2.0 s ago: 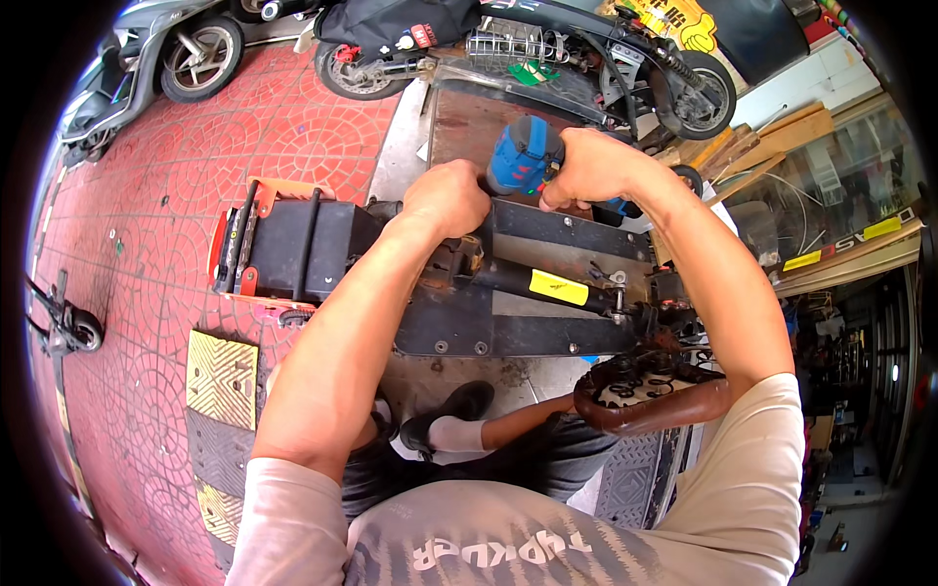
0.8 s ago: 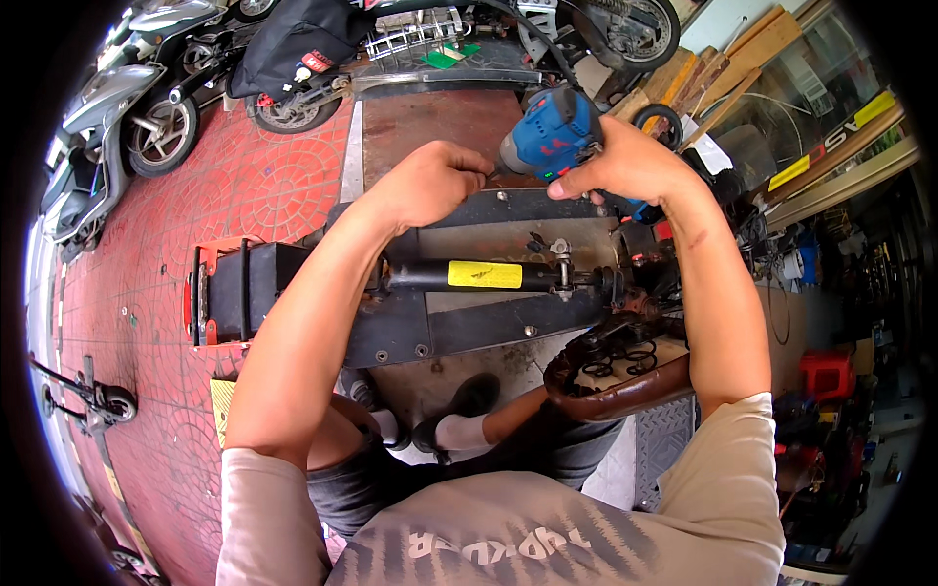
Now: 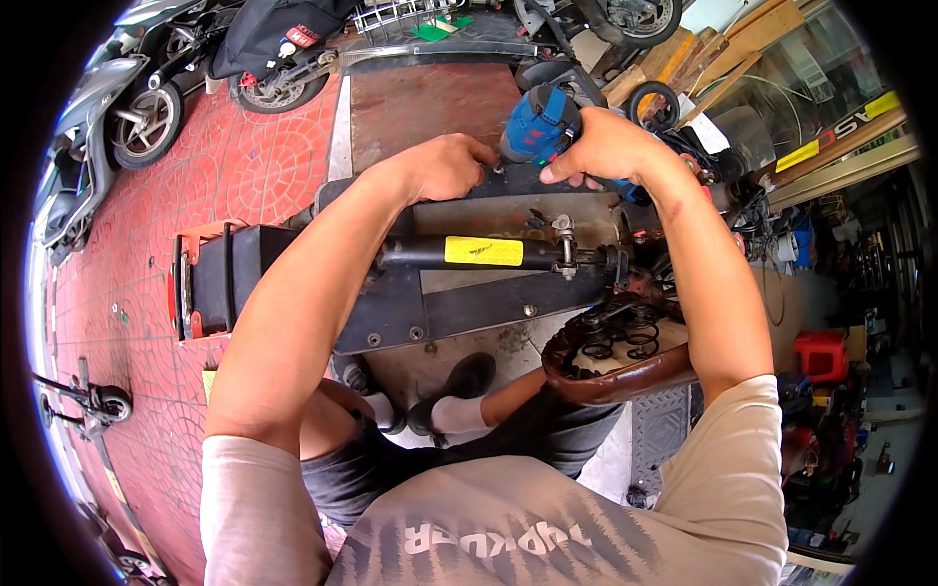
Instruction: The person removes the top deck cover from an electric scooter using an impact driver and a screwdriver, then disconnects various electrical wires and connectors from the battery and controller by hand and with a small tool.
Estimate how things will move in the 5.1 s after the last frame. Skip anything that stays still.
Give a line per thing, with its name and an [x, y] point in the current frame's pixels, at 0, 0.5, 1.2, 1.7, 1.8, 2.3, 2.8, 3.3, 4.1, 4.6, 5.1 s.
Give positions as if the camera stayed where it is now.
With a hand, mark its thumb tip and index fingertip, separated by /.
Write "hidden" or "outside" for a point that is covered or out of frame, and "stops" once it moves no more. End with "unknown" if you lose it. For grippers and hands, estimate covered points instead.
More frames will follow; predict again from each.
blue cordless impact driver: [541, 126] [553, 119] [539, 122] [546, 120] [544, 124] [558, 109] [629, 129] [769, 202] [783, 206] [829, 250] [848, 431]
brown saddle with seat post and base plate: [488, 252] [488, 252] [488, 252] [488, 252] [488, 252] [488, 252] [488, 252] [488, 252] [488, 252] [518, 272] [520, 244]
small silver bolt: [498, 170] [498, 170] [498, 170] [503, 167] [502, 168] [498, 167] [432, 121] hidden hidden hidden hidden
left hand: [474, 179]/[494, 167] [479, 176]/[502, 162] [482, 177]/[499, 169] [485, 174]/[505, 164] [486, 175]/[505, 165] [492, 166]/[509, 168] [448, 105]/[456, 122] [399, 121]/[398, 134] [538, 197]/[508, 174] [492, 294]/[486, 258] [478, 277]/[471, 232]
right hand: [549, 179]/[558, 166] [551, 171]/[555, 158] [571, 170]/[558, 147] [569, 166]/[571, 156] [565, 171]/[572, 155] [578, 166]/[580, 141] [623, 194]/[626, 165] [717, 230]/[716, 188] [744, 225]/[737, 192] [799, 255]/[789, 227] [832, 425]/[829, 390]

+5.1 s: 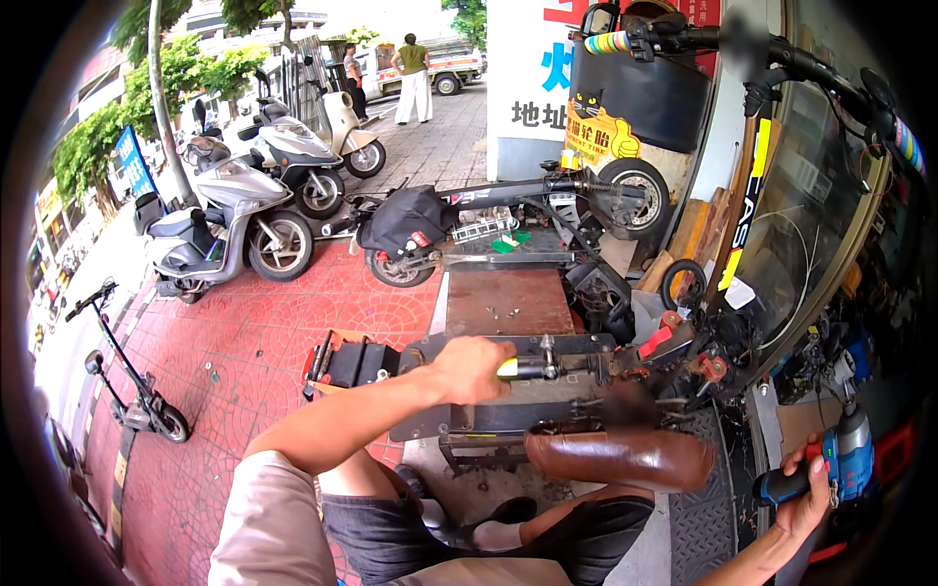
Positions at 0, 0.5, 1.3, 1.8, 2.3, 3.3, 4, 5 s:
blue cordless impact driver: [847, 457] [788, 478] [690, 434] [673, 401] [604, 425] [584, 406] [577, 392] [655, 383]
brown saddle with seat post and base plate: [528, 369] [523, 259] [532, 285] [529, 285] [565, 318] stops
left hand: [503, 387]/[503, 364] [473, 262]/[466, 248] [504, 289]/[500, 277] [507, 275]/[493, 262] [523, 418]/[550, 410] [527, 424]/[547, 414] [534, 419]/[549, 413] [590, 421]/[606, 408]
right hand: [818, 460]/[814, 436] [757, 490]/[755, 466] [643, 473]/[643, 445] [636, 421]/[649, 402] [583, 450]/[595, 429] [604, 427]/[600, 407] [595, 425]/[594, 404] [647, 421]/[648, 397]

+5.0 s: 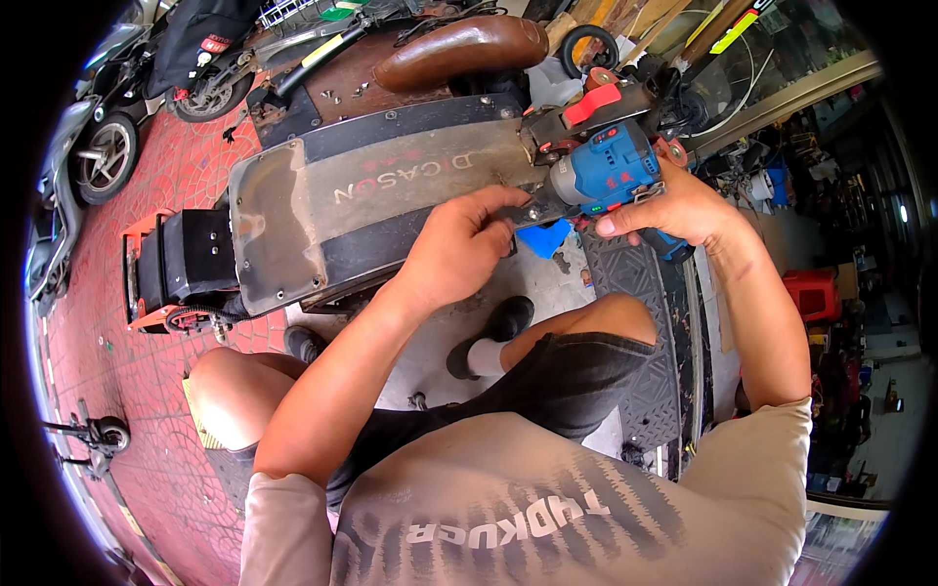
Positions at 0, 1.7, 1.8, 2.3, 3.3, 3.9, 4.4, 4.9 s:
blue cordless impact driver: [607, 168] [575, 171] [589, 175] [594, 171] [637, 187] [601, 160] [587, 153] [589, 150]
left hand: [506, 229]/[526, 205] [514, 255]/[520, 209] [519, 258]/[526, 212] [538, 253]/[533, 211] [546, 231]/[561, 217] [554, 222]/[543, 181] [522, 199]/[533, 177] [511, 189]/[527, 181]
right hand: [603, 232]/[593, 189] [611, 211]/[580, 175] [615, 217]/[591, 186] [607, 226]/[596, 192] [631, 244]/[620, 214] [600, 212]/[596, 185] [609, 205]/[588, 166] [612, 196]/[593, 167]

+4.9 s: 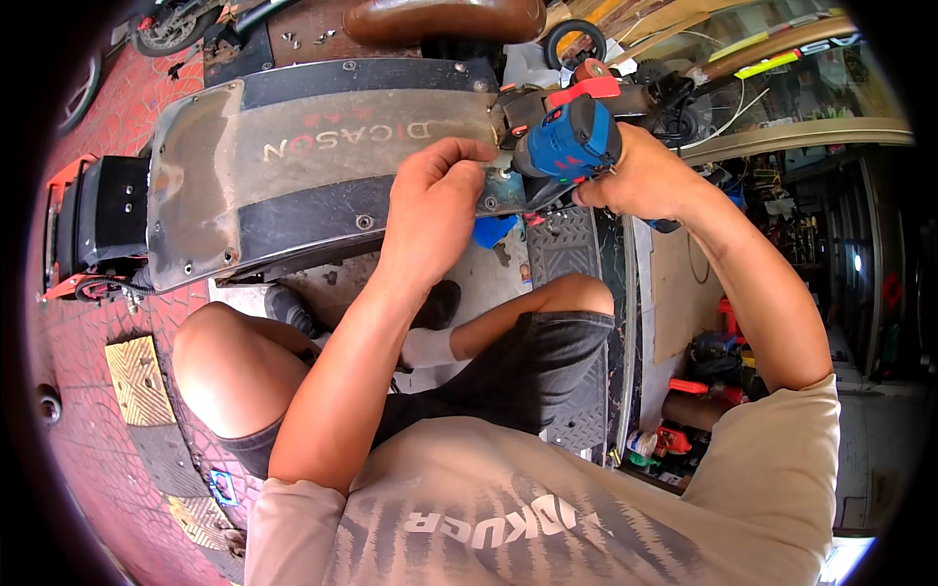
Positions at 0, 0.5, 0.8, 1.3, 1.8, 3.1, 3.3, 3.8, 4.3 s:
blue cordless impact driver: [567, 142] [577, 150] [618, 145] outside outside [522, 42] [519, 42] [524, 40] [531, 39]
small deck screws: hidden hidden [487, 183] [446, 52] [440, 23] hidden hidden hidden hidden
left hand: [472, 170]/[491, 164] [500, 175]/[500, 175] [514, 158]/[512, 162] [429, 48]/[451, 48] [428, 22]/[447, 21] [468, 80]/[481, 78] [468, 82]/[479, 83] [470, 83]/[479, 88] [477, 80]/[477, 87]
right hand: [583, 198]/[567, 162] [574, 210]/[578, 182] [605, 212]/[602, 170] [590, 81]/[560, 44] [555, 29]/[542, 7] [563, 74]/[551, 41] [558, 78]/[556, 53] [555, 83]/[546, 65] [567, 81]/[559, 63]

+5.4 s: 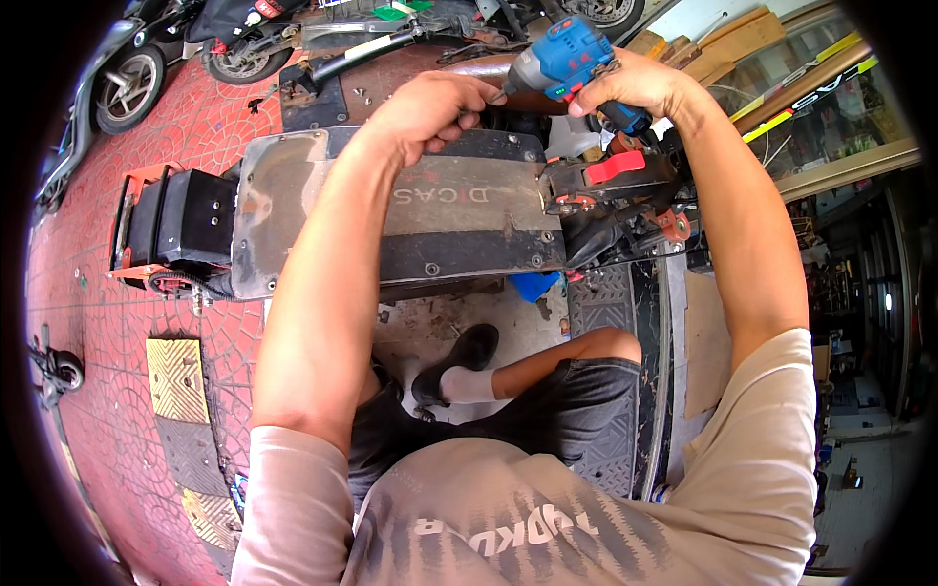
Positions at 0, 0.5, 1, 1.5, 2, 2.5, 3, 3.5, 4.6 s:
blue cordless impact driver: [564, 62] [551, 98] [544, 96] [549, 97] [553, 87] [555, 99] [554, 97] [555, 98] [631, 275]
small deck screws: [494, 100] hidden hidden hidden hidden hidden hidden hidden [541, 268]
left hand: [481, 106]/[498, 97] [502, 140]/[515, 144] [500, 142]/[510, 143] [501, 139]/[515, 138] [503, 132]/[517, 132] [505, 134]/[520, 134] [505, 133]/[517, 133] [508, 134]/[515, 140] [532, 264]/[547, 273]
right hand: [578, 115]/[564, 93] [578, 139]/[577, 119] [579, 134]/[569, 115] [581, 135]/[576, 122] [586, 128]/[582, 111] [587, 140]/[582, 124] [579, 140]/[577, 127] [585, 138]/[580, 121] [596, 319]/[603, 278]

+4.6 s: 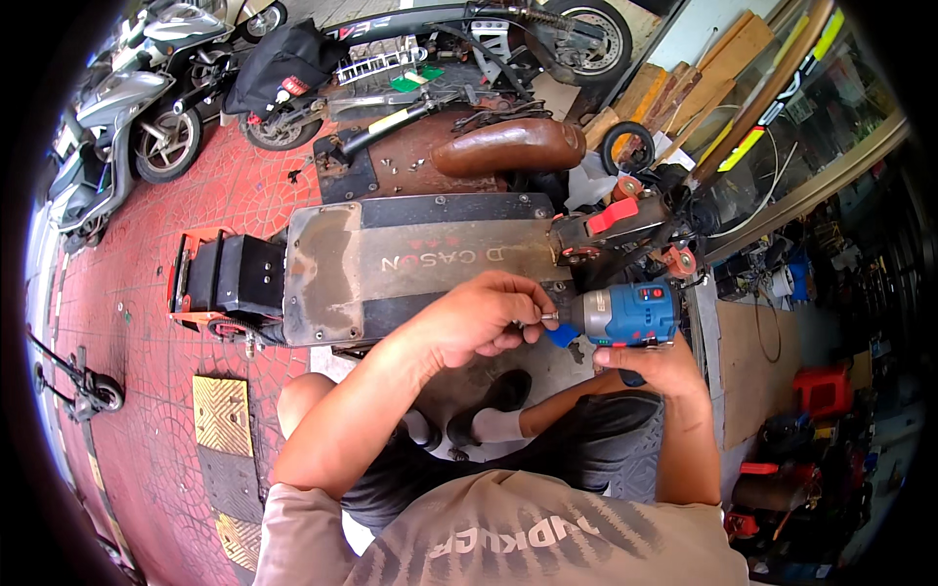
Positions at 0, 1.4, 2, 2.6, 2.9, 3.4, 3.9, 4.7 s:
blue cordless impact driver: [627, 315] [595, 425] [574, 378] [568, 375] [565, 373] stops
left hand: [535, 313]/[550, 320] [357, 155]/[344, 158] [284, 211]/[277, 197] [282, 304]/[271, 317] [292, 283]/[274, 296] [256, 251]/[244, 270] [332, 259]/[322, 275] [348, 559]/[350, 557]
right hand: [599, 357]/[606, 319] [579, 433]/[575, 434] [546, 387]/[553, 397] [600, 398]/[601, 402] [613, 402]/[610, 403] [528, 515]/[522, 527] outside [632, 522]/[632, 521]

